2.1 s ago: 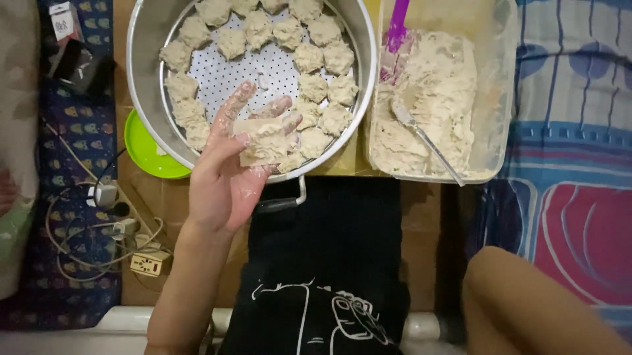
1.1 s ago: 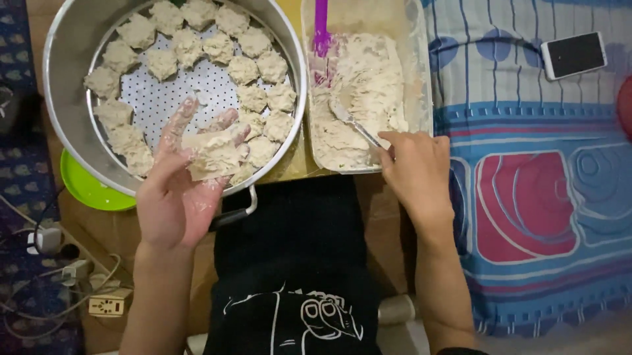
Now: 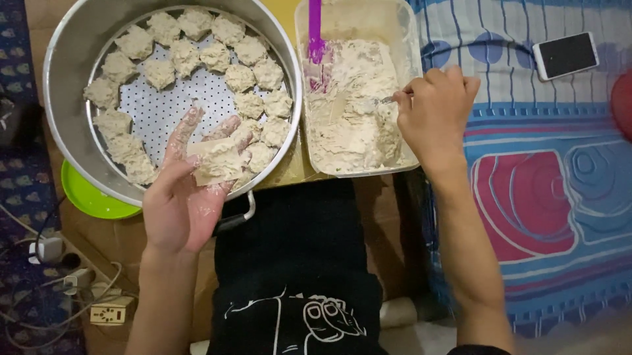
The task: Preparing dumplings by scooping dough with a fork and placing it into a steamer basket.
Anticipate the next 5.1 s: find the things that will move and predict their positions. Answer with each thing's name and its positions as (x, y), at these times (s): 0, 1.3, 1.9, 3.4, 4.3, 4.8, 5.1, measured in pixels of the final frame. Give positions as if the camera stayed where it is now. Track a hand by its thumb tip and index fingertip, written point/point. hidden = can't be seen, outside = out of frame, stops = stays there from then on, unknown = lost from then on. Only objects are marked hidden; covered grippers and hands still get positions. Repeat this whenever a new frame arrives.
metal fork: (387, 100) (257, 162) (277, 167) (365, 117) (364, 101) (396, 84) (387, 100)
dumpling of dough filling on a square wrapper: (218, 161) (212, 164) (217, 162) (191, 144) (194, 143) stops
left hand: (199, 158)/(204, 110) (195, 150)/(201, 126) (196, 152)/(201, 127) (159, 144)/(187, 117) (178, 137)/(173, 105) (179, 137)/(198, 110) (176, 139)/(192, 112)
right hand: (399, 90)/(406, 97) (323, 166)/(300, 157) (341, 167)/(324, 160) (418, 137)/(408, 132) (371, 88)/(382, 97) (413, 71)/(421, 87) (397, 85)/(406, 98)

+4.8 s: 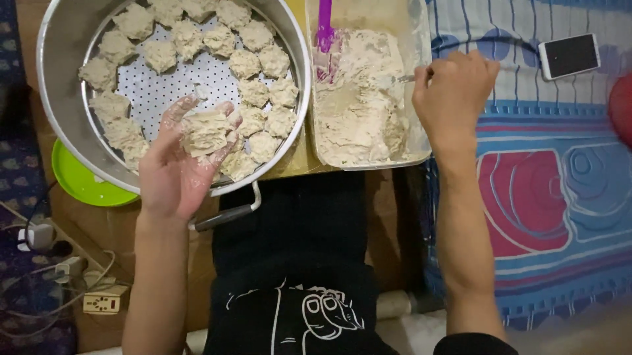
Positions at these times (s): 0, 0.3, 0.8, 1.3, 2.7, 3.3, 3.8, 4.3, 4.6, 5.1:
metal fork: (407, 78) (397, 94) (325, 120) (273, 163) (300, 147) (274, 167) (279, 174) (397, 123) (377, 116) (367, 119)
dumpling of dough filling on a square wrapper: (205, 133) (205, 134) (217, 139) (213, 143) (222, 154) (203, 138) (194, 137) (176, 126) (177, 129) (182, 133)
left hand: (187, 125)/(206, 97) (184, 127)/(199, 98) (169, 126)/(211, 97) (194, 137)/(198, 111) (195, 153)/(217, 124) (188, 155)/(183, 97) (176, 145)/(161, 92) (159, 125)/(171, 113) (154, 121)/(168, 87) (151, 124)/(175, 90)
right hand: (424, 66)/(431, 82) (406, 79)/(414, 93) (372, 141)/(365, 137) (317, 172)/(302, 164) (354, 154)/(327, 147) (327, 174)/(299, 171) (334, 181)/(311, 176) (418, 121)/(418, 124) (392, 106)/(399, 117) (380, 107)/(383, 120)

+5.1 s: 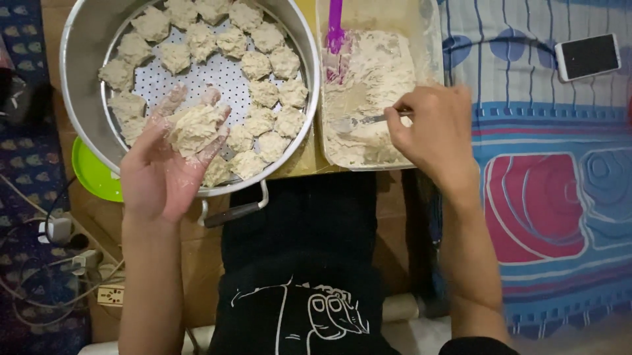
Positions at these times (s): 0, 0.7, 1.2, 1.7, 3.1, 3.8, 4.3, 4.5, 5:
metal fork: (377, 118) (307, 137) (286, 157) (291, 140) (293, 158) (317, 137) (299, 146) (295, 142) (296, 153)
dumpling of dough filling on a square wrapper: (196, 129) (231, 141) (234, 140) (229, 148) (203, 129) (234, 136) (219, 133) (208, 139) (197, 124)
left hand: (166, 120)/(189, 87) (182, 132)/(229, 97) (209, 136)/(225, 108) (198, 144)/(221, 102) (199, 153)/(187, 91) (191, 127)/(194, 98) (180, 118)/(202, 88) (165, 114)/(189, 87) (137, 114)/(158, 68)
right hand: (391, 105)/(394, 120) (352, 159)/(351, 156) (324, 166)/(320, 158) (341, 146)/(327, 140) (334, 162)/(323, 161) (361, 136)/(355, 136) (339, 145)/(330, 143) (338, 146)/(328, 142) (333, 161)/(332, 154)

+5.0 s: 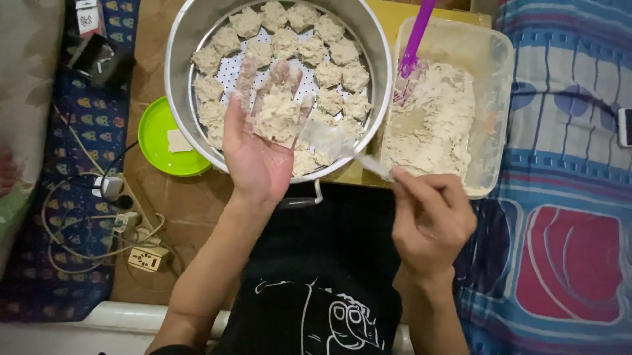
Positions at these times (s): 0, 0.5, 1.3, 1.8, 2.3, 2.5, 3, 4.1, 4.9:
metal fork: (363, 160) (375, 153) (447, 138) (447, 146) (421, 148) (373, 150) (362, 159) (404, 147) (470, 132)
dumpling of dough filling on a square wrapper: (278, 116) (300, 119) (289, 118) (298, 123) (316, 131) (314, 137) (300, 127) (283, 118) (273, 115)
left hand: (235, 97)/(257, 62) (275, 102)/(308, 88) (273, 106)/(295, 87) (271, 103)/(293, 80) (276, 111)/(328, 102) (281, 118)/(327, 107) (293, 118)/(308, 101) (262, 104)/(283, 88) (261, 101)/(276, 77)
right hand: (396, 174)/(399, 167) (416, 165)/(414, 159) (471, 137)/(469, 155) (474, 140)/(465, 151) (464, 164)/(459, 158) (411, 174)/(409, 164) (402, 178)/(399, 170) (446, 176)/(442, 170) (493, 124)/(497, 142)

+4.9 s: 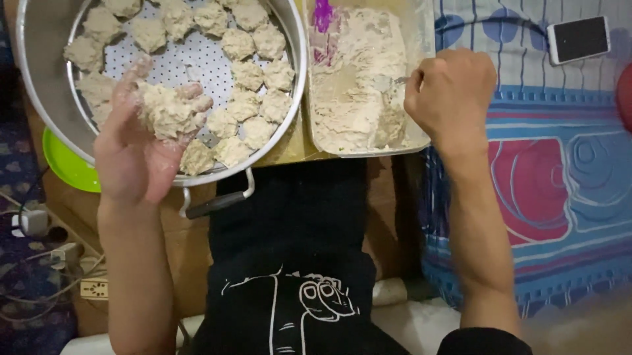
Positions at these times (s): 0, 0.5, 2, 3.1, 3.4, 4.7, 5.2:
metal fork: (403, 83) (403, 84) (272, 131) (279, 145) (253, 149) (220, 145) (228, 132)
dumpling of dough filling on a square wrapper: (168, 110) (186, 115) (191, 122) (162, 117) (157, 116) (108, 113) (110, 121)
left hand: (144, 97)/(157, 63) (155, 104)/(190, 78) (155, 112)/(198, 74) (111, 111)/(120, 62) (93, 118)/(149, 71) (36, 125)/(94, 67) (62, 113)/(94, 78)
right hand: (423, 70)/(431, 88) (418, 79)/(419, 81) (333, 152)/(311, 144) (327, 156)/(316, 149) (312, 158)/(293, 152) (287, 148)/(254, 143) (292, 145)/(271, 138)

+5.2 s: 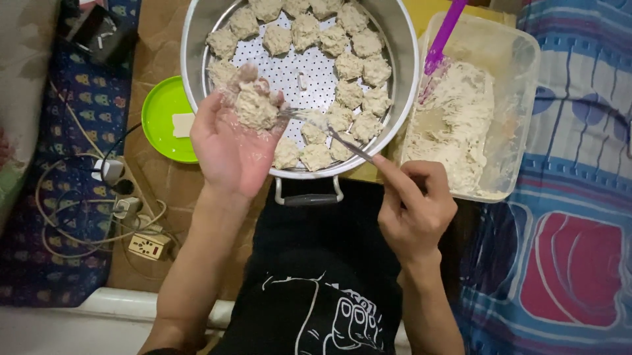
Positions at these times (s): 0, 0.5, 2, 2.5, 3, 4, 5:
metal fork: (342, 140) (336, 147) (434, 143) (437, 143) (440, 143) (488, 149) (489, 151)
dumpling of dough filling on a square wrapper: (256, 106) (265, 101) (274, 120) (282, 123) stops
square dumpling wrapper: (184, 125) (184, 125) hidden hidden hidden (177, 128) (133, 109)
left hand: (220, 90)/(250, 67) (233, 91)/(259, 61) (292, 93)/(273, 112) (292, 81)/(298, 83) (282, 71)/(295, 74) (195, 133)/(178, 125) (124, 111)/(125, 106)
right hand: (393, 166)/(381, 156) (389, 168)/(368, 155) (465, 174)/(462, 164) (467, 174)/(464, 165) (470, 174)/(468, 165) (510, 184)/(510, 171) (512, 183)/(512, 171)

